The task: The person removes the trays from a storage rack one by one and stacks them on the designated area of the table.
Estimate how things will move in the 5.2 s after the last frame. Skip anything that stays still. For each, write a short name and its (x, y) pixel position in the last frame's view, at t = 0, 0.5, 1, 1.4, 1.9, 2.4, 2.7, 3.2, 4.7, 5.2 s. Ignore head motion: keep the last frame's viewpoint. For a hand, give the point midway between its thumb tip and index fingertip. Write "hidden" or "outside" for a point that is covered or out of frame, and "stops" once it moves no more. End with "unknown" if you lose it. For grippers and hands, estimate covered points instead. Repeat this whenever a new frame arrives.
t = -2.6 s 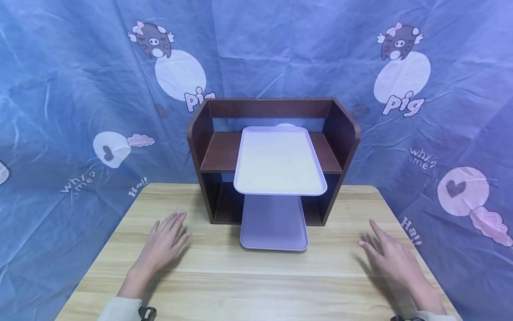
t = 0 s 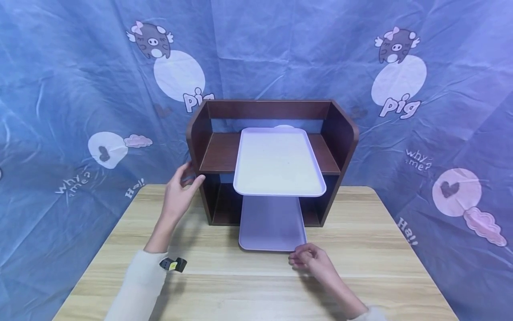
lavender plastic tray: (272, 217) (272, 217) (272, 217) (276, 217) (281, 216) (282, 216) (283, 216) (279, 217) (274, 225) (272, 230)
right hand: (302, 257) (296, 260) (293, 255) (297, 251) (307, 242) (308, 243) (308, 242) (309, 242) (323, 235) (326, 235)

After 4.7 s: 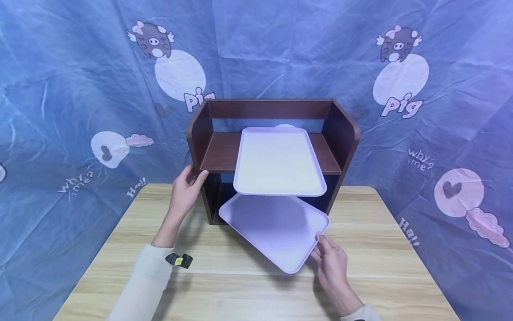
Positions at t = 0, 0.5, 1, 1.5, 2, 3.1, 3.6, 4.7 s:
lavender plastic tray: (274, 225) (272, 230) (272, 233) (276, 238) (278, 243) (273, 255) (272, 260) (270, 266)
right hand: (323, 236) (326, 235) (330, 235) (335, 235) (335, 236) (329, 241) (327, 245) (322, 250)

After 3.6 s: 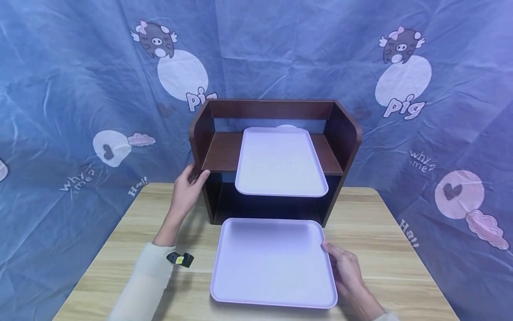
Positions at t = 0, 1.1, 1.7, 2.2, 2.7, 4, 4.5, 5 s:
right hand: (328, 246) (323, 251) (323, 253) (323, 254) (322, 255) (323, 241) (318, 223) (312, 210)

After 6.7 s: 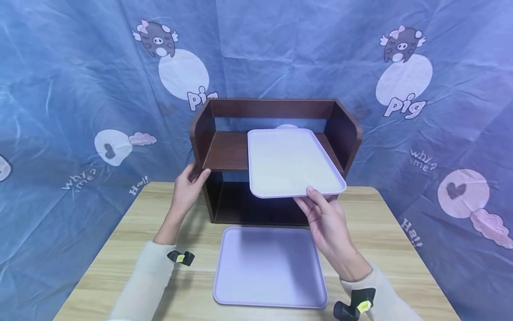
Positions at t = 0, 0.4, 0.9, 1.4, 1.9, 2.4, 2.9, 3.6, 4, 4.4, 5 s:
pale lavender plastic tray: (291, 161) (294, 161) (296, 162) (292, 164) (291, 165) (283, 171) (280, 183) (285, 200) (286, 210) (283, 219) (282, 225)
right hand: (317, 184) (322, 185) (332, 186) (337, 182) (341, 182) (348, 183) (353, 185) (356, 191) (354, 196) (351, 203) (347, 209)

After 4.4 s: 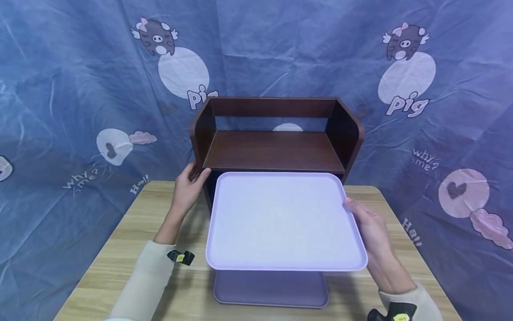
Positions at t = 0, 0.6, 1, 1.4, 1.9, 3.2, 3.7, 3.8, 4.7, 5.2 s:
pale lavender plastic tray: (284, 218) (282, 225) (281, 230) (282, 235) (280, 243) (277, 257) (274, 260) stops
right hand: (352, 203) (348, 209) (347, 215) (344, 222) (339, 226) (333, 242) (331, 246) (330, 246) (325, 247) (325, 249)

